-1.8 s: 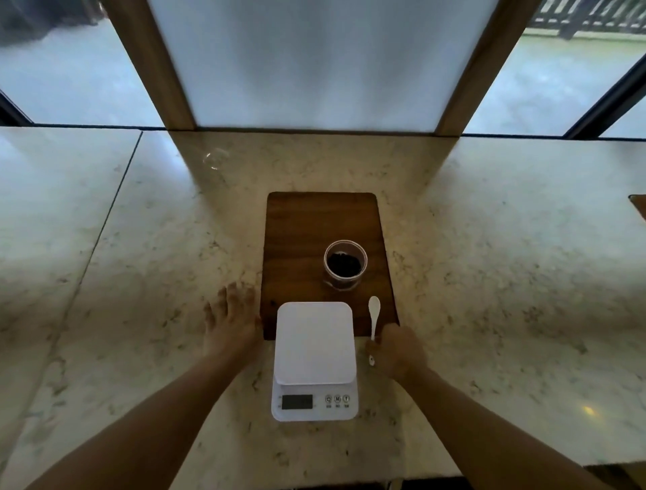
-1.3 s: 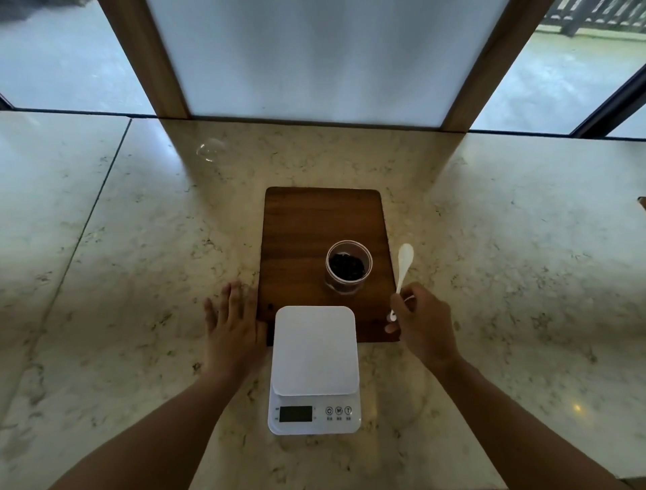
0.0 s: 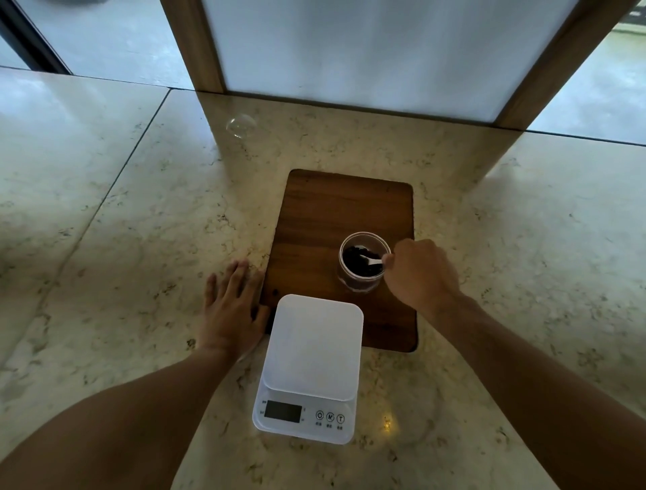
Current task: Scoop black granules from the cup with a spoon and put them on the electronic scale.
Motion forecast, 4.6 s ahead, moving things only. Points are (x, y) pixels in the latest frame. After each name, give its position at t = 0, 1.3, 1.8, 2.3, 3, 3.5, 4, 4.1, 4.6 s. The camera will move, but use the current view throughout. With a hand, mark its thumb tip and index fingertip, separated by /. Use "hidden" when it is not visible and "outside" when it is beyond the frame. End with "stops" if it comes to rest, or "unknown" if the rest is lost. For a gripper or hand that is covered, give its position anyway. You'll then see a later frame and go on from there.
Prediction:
white plastic spoon: (372, 261) (373, 259) (379, 259) (378, 261) (346, 339) (344, 338) (345, 325) (354, 311) (382, 261)
spoonful of black granules: hidden (354, 255) (358, 253) (356, 253) (324, 334) (323, 334) (318, 345) stops
right hand: (386, 252)/(398, 266) (397, 251)/(398, 273) (404, 251)/(402, 273) (404, 255)/(404, 280) (371, 333)/(378, 359) (370, 338)/(375, 359) (377, 332)/(380, 347) (386, 320)/(388, 335) (404, 269)/(410, 282)

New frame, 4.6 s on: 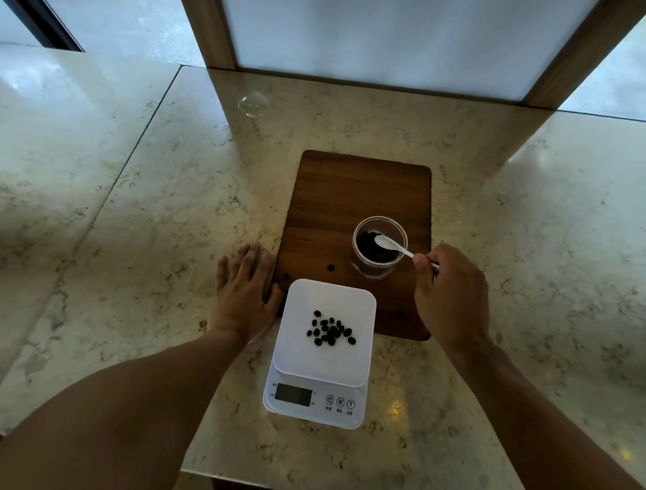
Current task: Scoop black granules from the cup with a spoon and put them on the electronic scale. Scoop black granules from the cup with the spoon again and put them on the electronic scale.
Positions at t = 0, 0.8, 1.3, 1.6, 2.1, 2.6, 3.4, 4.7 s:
white plastic spoon: (398, 248) (387, 246) (392, 247) (391, 248) (390, 250) (388, 249) (387, 245) (369, 295)
spoonful of black granules: hidden hidden hidden hidden hidden (369, 245) (368, 241) (344, 293)
right hand: (421, 256)/(426, 270) (406, 236)/(414, 250) (408, 235)/(418, 244) (408, 234)/(416, 250) (402, 235)/(415, 253) (404, 235)/(414, 259) (415, 234)/(413, 256) (397, 286)/(397, 311)

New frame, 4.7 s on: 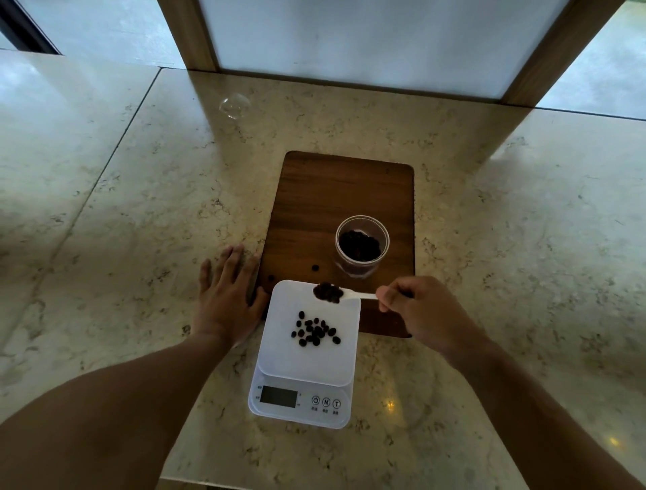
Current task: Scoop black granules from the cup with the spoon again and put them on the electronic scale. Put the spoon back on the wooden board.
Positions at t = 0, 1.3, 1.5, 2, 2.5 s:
white plastic spoon: (351, 294) (343, 302) (376, 302) (397, 322) (392, 324)
spoonful of black granules: (328, 293) (314, 324) stops
right hand: (379, 284)/(379, 310) (377, 305)/(379, 320) (407, 322)/(399, 330) (410, 347)/(414, 346) (391, 345)/(399, 350)

